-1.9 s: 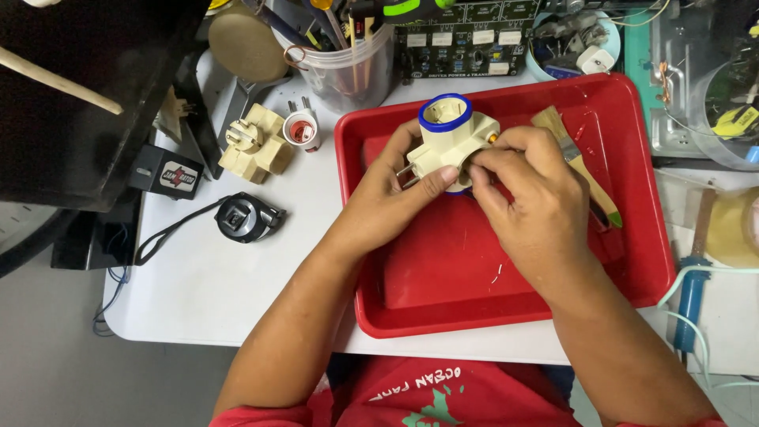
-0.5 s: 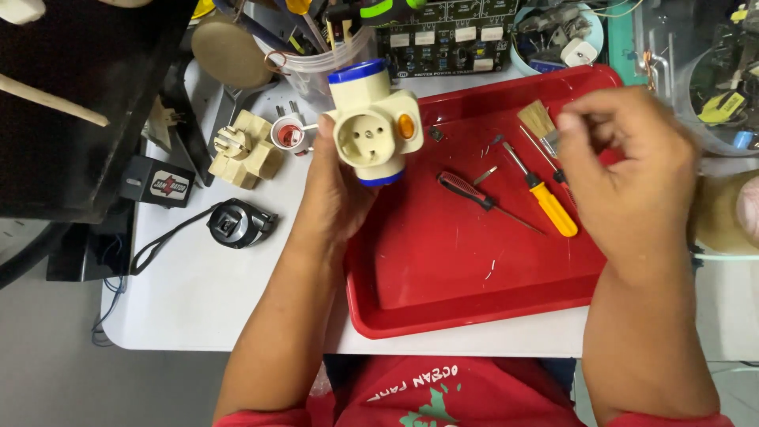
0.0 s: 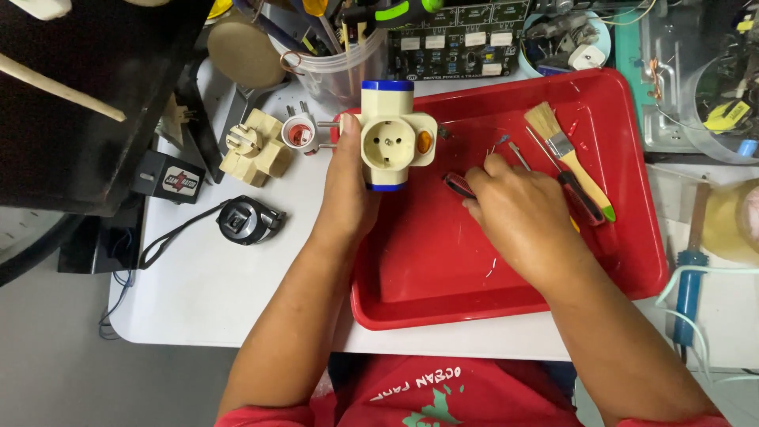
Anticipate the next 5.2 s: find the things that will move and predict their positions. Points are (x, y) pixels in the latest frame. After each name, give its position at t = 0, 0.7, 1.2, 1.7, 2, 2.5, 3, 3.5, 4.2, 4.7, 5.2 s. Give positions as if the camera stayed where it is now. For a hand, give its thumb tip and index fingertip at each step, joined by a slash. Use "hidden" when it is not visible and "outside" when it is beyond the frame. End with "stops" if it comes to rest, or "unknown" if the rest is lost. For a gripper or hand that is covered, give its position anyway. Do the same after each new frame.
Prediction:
cream multi-socket adapter with blue rims: (389, 136) (406, 140) (417, 145) stops
red and black screwdriver: (465, 190) (584, 188) (520, 186) (511, 186) (511, 186) (507, 185) (504, 185) (505, 173) (504, 171) (502, 174) (500, 177)
left hand: (350, 111)/(400, 108) (379, 122)/(418, 137) (395, 126)/(427, 148) (397, 125)/(425, 154) (398, 126)/(422, 163) (402, 128)/(426, 155) (407, 131)/(425, 157) (410, 132)/(424, 161) (409, 131)/(431, 152) (410, 132)/(427, 158) (409, 133)/(426, 159)
right hand: (471, 206)/(476, 186) (602, 212)/(627, 177) (543, 215)/(571, 176) (534, 214)/(557, 179) (535, 212)/(557, 179) (531, 210)/(552, 178) (514, 201)/(521, 182) (537, 193)/(570, 166) (542, 192)/(551, 157) (534, 192)/(550, 162) (530, 193)/(553, 169)

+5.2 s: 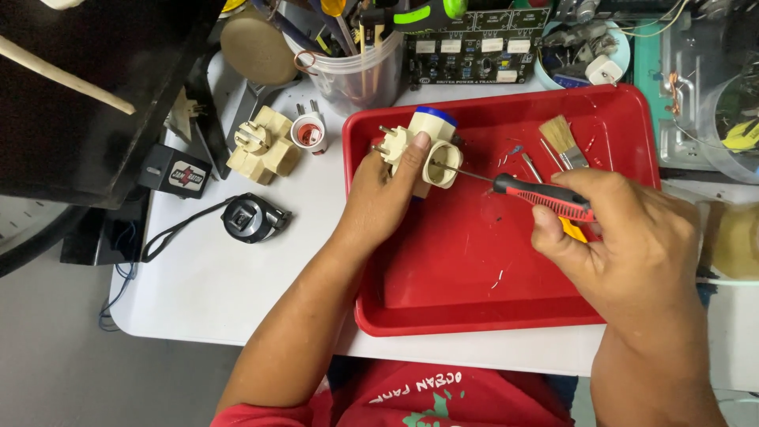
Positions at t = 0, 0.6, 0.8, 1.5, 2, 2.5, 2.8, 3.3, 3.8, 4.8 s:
cream multi-socket adapter with blue rims: (428, 154) (431, 154) (430, 153) (437, 165) (468, 208) (458, 219) (456, 216) (463, 218) stops
red and black screwdriver: (514, 187) (517, 187) (516, 188) (517, 188) (514, 214) (493, 226) (492, 204) (476, 176) (476, 186) (472, 185)
left hand: (422, 138)/(437, 164) (424, 139)/(437, 165) (422, 137)/(437, 166) (419, 133)/(436, 170) (456, 177)/(442, 194) (460, 186)/(441, 167) (456, 234)/(455, 184) (461, 239)/(459, 209) stops
right hand: (542, 204)/(567, 181) (553, 208)/(548, 185) (543, 218)/(543, 184) (560, 210)/(545, 191) (552, 235)/(529, 214) (516, 250)/(505, 230) (503, 215)/(500, 188) (472, 188)/(459, 147) (488, 190)/(457, 161) (482, 191)/(452, 161)

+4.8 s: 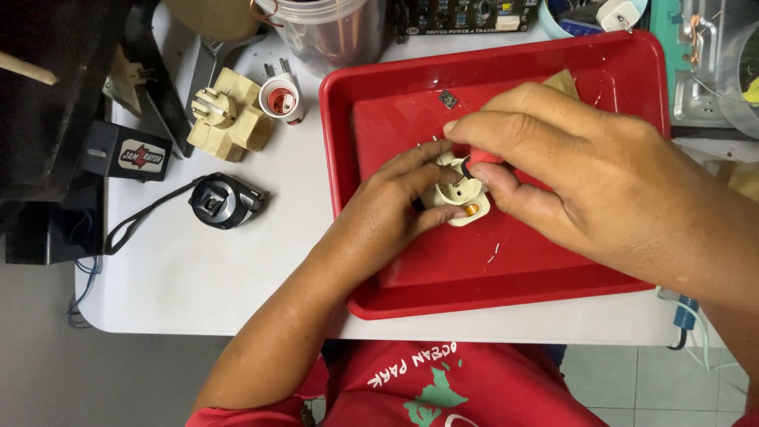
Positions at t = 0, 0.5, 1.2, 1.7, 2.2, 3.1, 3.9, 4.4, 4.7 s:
red and black screwdriver: (478, 160) (479, 159) (478, 160) (480, 159) (480, 159) (486, 162) (465, 167) (460, 154) (467, 174)
right hand: (489, 167)/(454, 132) (491, 165)/(455, 128) (491, 167)/(456, 129) (490, 165)/(455, 130) (489, 162)/(460, 131) (494, 168)/(545, 149) (467, 183)/(500, 163) (454, 158)/(492, 136) (469, 184)/(515, 165)

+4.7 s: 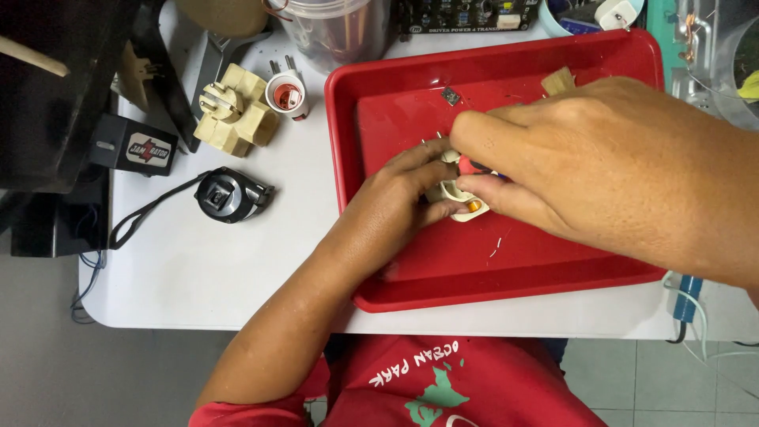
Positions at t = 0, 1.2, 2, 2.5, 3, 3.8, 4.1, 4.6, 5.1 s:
red and black screwdriver: (470, 165) (500, 146) (482, 154) (484, 154) (483, 147) (484, 154) (482, 155) (482, 157) (501, 143)
right hand: (472, 175)/(517, 156) (469, 158)/(563, 133) (501, 173)/(495, 152) (495, 175)/(530, 145) (490, 164)/(521, 123) (510, 166)/(493, 145) (508, 166)/(491, 143) (497, 166)/(511, 150) (478, 143)/(570, 132)

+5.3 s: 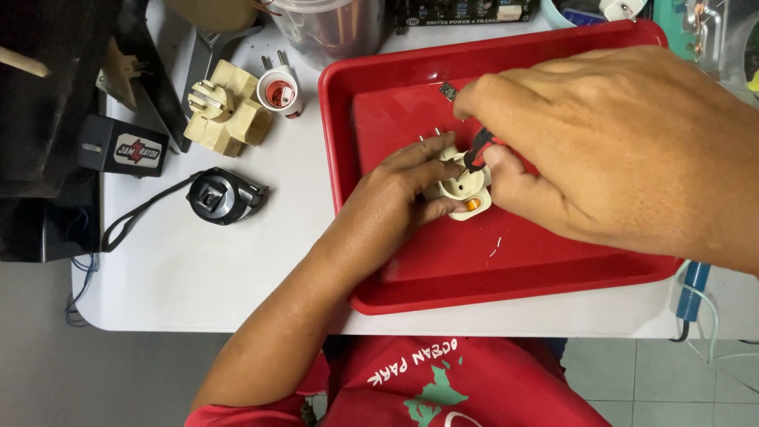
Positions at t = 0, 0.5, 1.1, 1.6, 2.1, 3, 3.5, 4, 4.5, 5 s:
right hand: (497, 152)/(522, 136) (485, 144)/(538, 124) (505, 157)/(492, 112) (494, 159)/(525, 130) (472, 155)/(478, 125) (495, 147)/(480, 125) (498, 147)/(516, 121) (496, 137)/(522, 116) (503, 139)/(524, 129) (498, 148)/(495, 131)

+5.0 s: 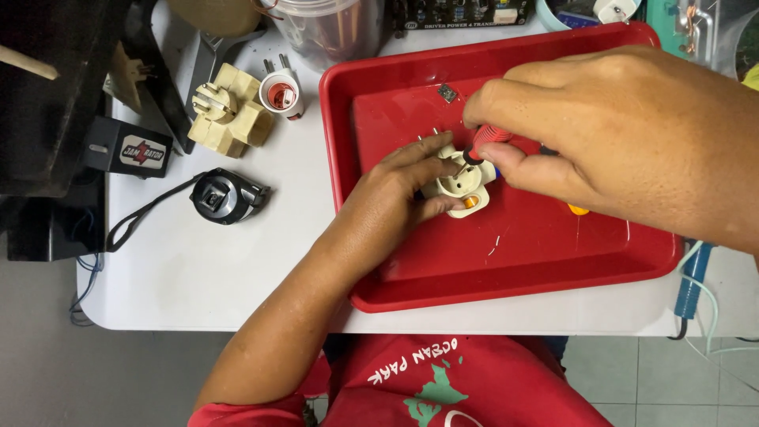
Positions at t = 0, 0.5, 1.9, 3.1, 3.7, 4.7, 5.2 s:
red and black screwdriver: (480, 145) (481, 144) (481, 139) (483, 132) (481, 140) (489, 129) (490, 133)
right hand: (491, 145)/(488, 129) (486, 153)/(505, 141) (479, 155)/(521, 138) (461, 153)/(550, 117) (490, 146)/(487, 141) (469, 148)/(547, 117) (489, 148)/(507, 120)

